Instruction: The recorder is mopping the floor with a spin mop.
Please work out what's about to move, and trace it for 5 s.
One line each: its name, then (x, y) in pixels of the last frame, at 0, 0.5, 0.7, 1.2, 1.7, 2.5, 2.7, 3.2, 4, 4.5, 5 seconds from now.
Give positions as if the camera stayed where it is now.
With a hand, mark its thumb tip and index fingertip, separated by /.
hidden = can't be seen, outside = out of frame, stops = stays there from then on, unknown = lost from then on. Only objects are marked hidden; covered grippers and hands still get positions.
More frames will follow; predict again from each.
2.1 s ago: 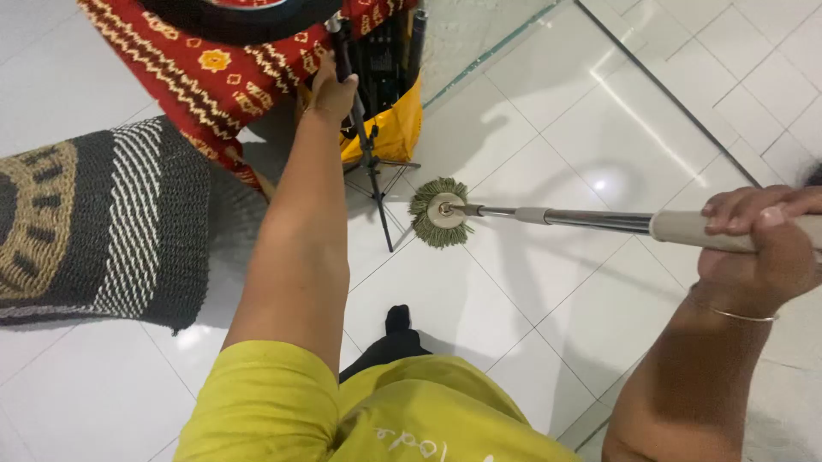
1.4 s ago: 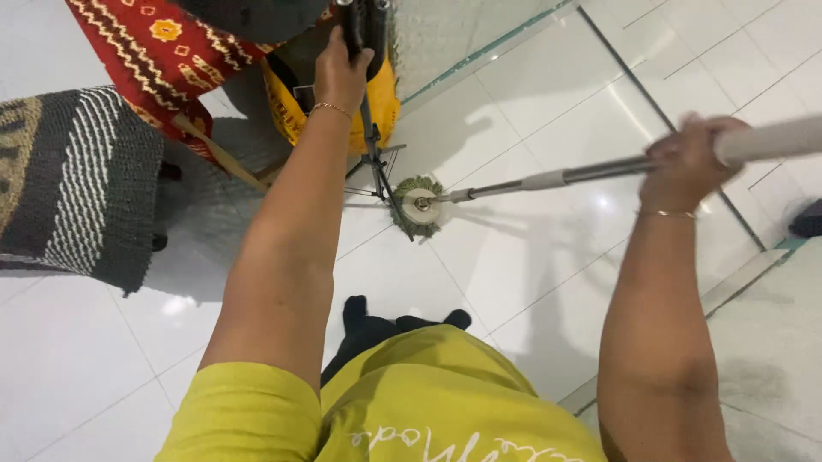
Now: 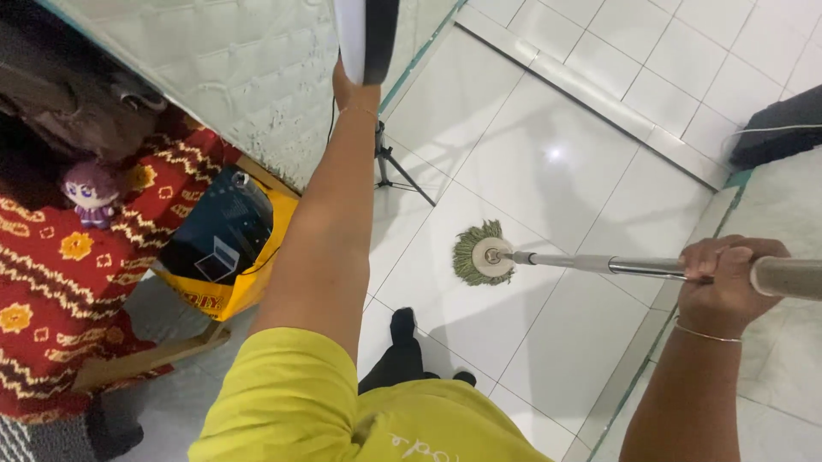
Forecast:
spin mop with green head: (588, 263) (586, 258) (583, 267) (566, 320) outside outside outside outside outside (346, 429) outside
black tripod light stand: (376, 122) (371, 110) (379, 128) outside stops
left hand: (370, 48)/(358, 47) (365, 26)/(359, 27) (372, 67)/(346, 51) (589, 300)/(578, 284) (543, 404)/(535, 398) outside outside outside outside outside/(394, 449) outside
right hand: (732, 245)/(727, 257) (717, 243)/(719, 269) (712, 239)/(715, 253) (575, 345)/(599, 334) outside outside outside outside outside outside outside

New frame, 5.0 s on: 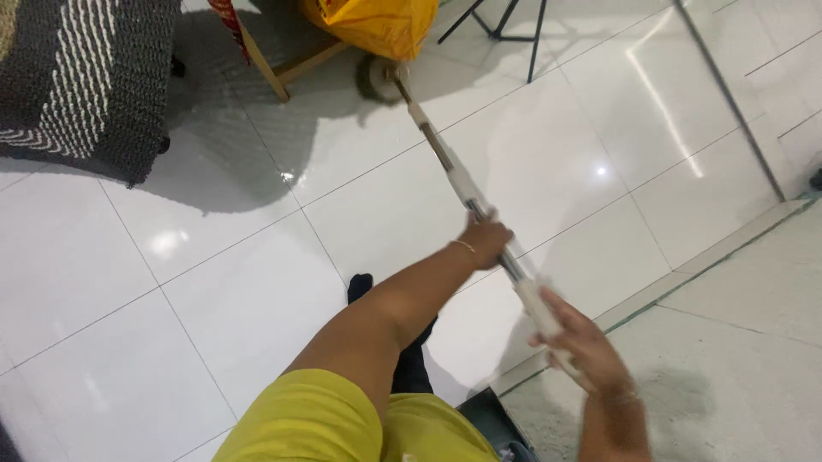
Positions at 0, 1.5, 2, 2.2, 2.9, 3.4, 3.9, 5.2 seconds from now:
spin mop with green head: (462, 186) (394, 175) (455, 189) (494, 190) (463, 222) (346, 228) (385, 175) (315, 208)
left hand: (501, 261)/(508, 243) (433, 248)/(439, 233) (503, 227)/(512, 215) (532, 241)/(547, 225) (539, 254)/(536, 253) (421, 261)/(417, 255) (436, 220)/(440, 212) (398, 227)/(396, 222)
right hand: (548, 332)/(545, 291) (471, 311)/(463, 263) (593, 323)/(582, 274) (613, 343)/(616, 298) (653, 332)/(659, 305) (491, 342)/(461, 322) (505, 333)/(487, 272) (493, 315)/(471, 298)

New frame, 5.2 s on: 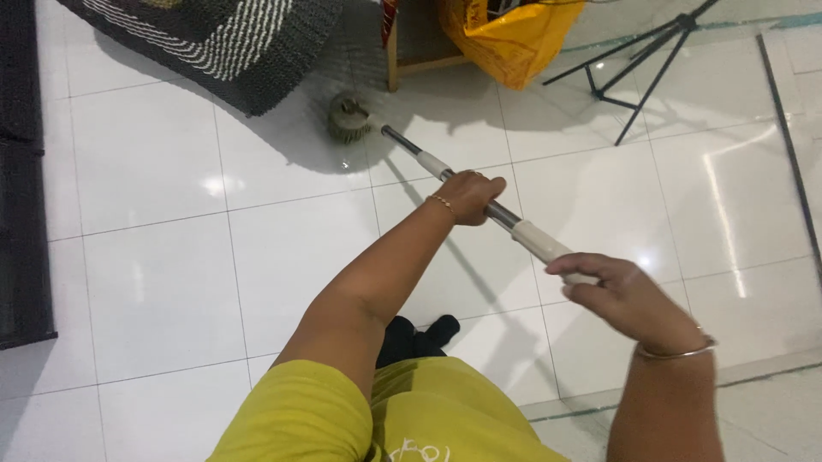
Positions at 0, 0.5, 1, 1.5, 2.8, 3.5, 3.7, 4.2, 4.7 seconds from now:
spin mop with green head: (433, 164) (360, 88) (368, 136) (431, 270) (449, 223) (479, 295) (487, 228) (509, 270) (528, 323)
left hand: (486, 210)/(487, 204) (394, 183)/(399, 154) (397, 221)/(414, 200) (460, 307)/(473, 307) (459, 286)/(477, 262) (492, 324)/(484, 317) (470, 283)/(487, 271) (496, 342)/(494, 328) (525, 373)/(511, 361)
right hand: (571, 295)/(552, 277) (391, 195)/(398, 155) (403, 248)/(415, 215) (534, 443)/(556, 406) (472, 373)/(483, 356) (450, 452)/outside (445, 330)/(449, 332) (469, 395)/(475, 401) (487, 443)/(491, 461)

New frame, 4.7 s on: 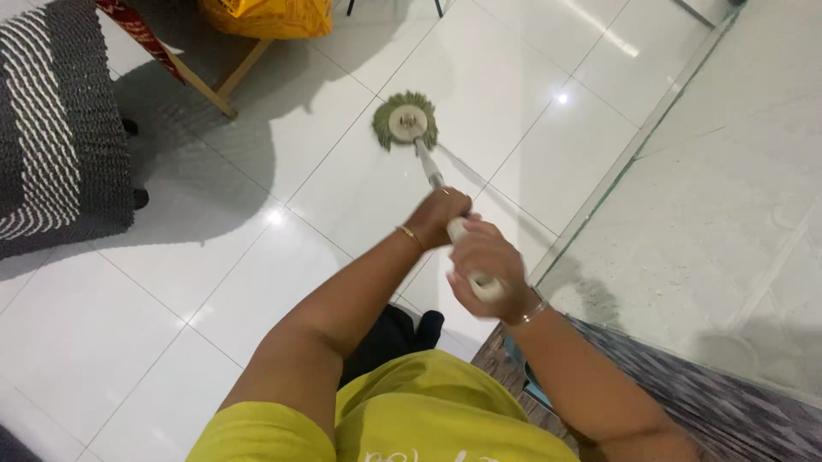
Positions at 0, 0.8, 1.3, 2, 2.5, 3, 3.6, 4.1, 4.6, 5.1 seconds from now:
spin mop with green head: (430, 171) (376, 90) (376, 90) outside outside outside outside outside (571, 76) (604, 80)
left hand: (477, 218)/(461, 219) (383, 185)/(381, 150) (336, 144)/(341, 137) (515, 22)/outside (500, 40)/(496, 20) (444, 12)/(437, 32) (568, 7)/outside (537, 91)/(527, 81) (477, 92)/(464, 98) (537, 99)/(523, 112)
right hand: (452, 269)/(462, 278) (324, 160)/(337, 144) (303, 138)/(309, 126) (497, 20)/(499, 6) (490, 35)/(492, 15) (406, 44)/(427, 38) (541, 29)/(545, 7) (528, 90)/(531, 72) (431, 104)/(441, 66) (493, 113)/(498, 96)

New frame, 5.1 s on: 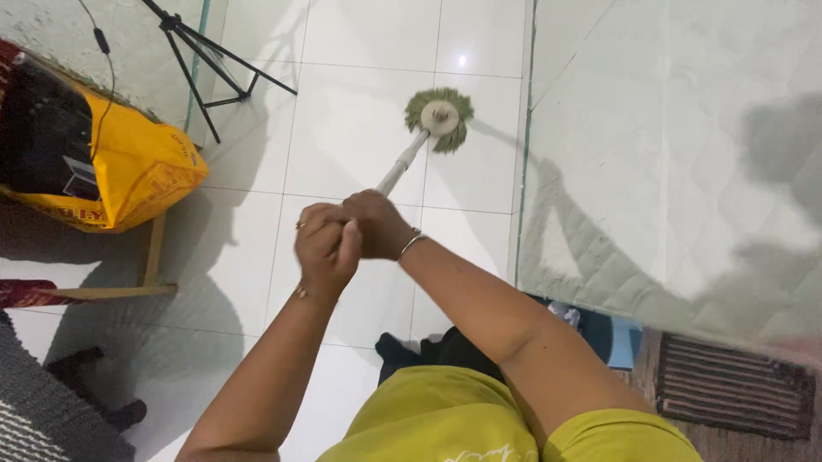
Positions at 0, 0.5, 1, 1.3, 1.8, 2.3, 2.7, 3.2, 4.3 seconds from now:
spin mop with green head: (406, 158) (491, 81) (448, 233) (420, 413) (481, 283) (498, 310) outside outside (395, 454)
left hand: (352, 221)/(349, 237) (496, 192)/(487, 176) (395, 374)/(385, 368) outside (450, 384)/(440, 371) (480, 452)/(470, 442) outside outside outside
right hand: (336, 234)/(330, 221) (484, 182)/(476, 156) (383, 357)/(379, 323) outside (443, 363)/(438, 342) (470, 401)/(464, 384) outside outside outside

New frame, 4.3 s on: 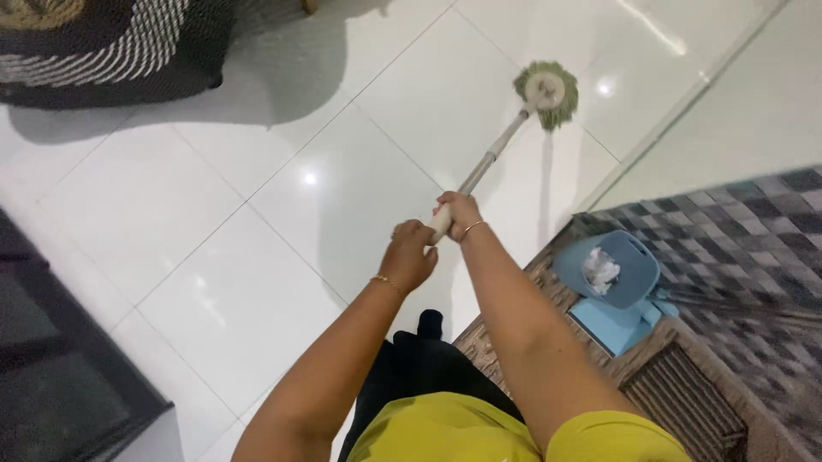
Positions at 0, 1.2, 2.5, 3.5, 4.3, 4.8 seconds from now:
spin mop with green head: (497, 148) (357, 330) (290, 202) (382, 393) (397, 363) (267, 359)
left hand: (433, 252)/(432, 238) (363, 428)/(381, 390) (353, 280)/(349, 247) outside/(449, 456) (421, 425)/(443, 404) (348, 394)/(349, 386)
right hand: (442, 197)/(443, 198) (382, 443)/(392, 400) (346, 295)/(352, 264) outside outside outside

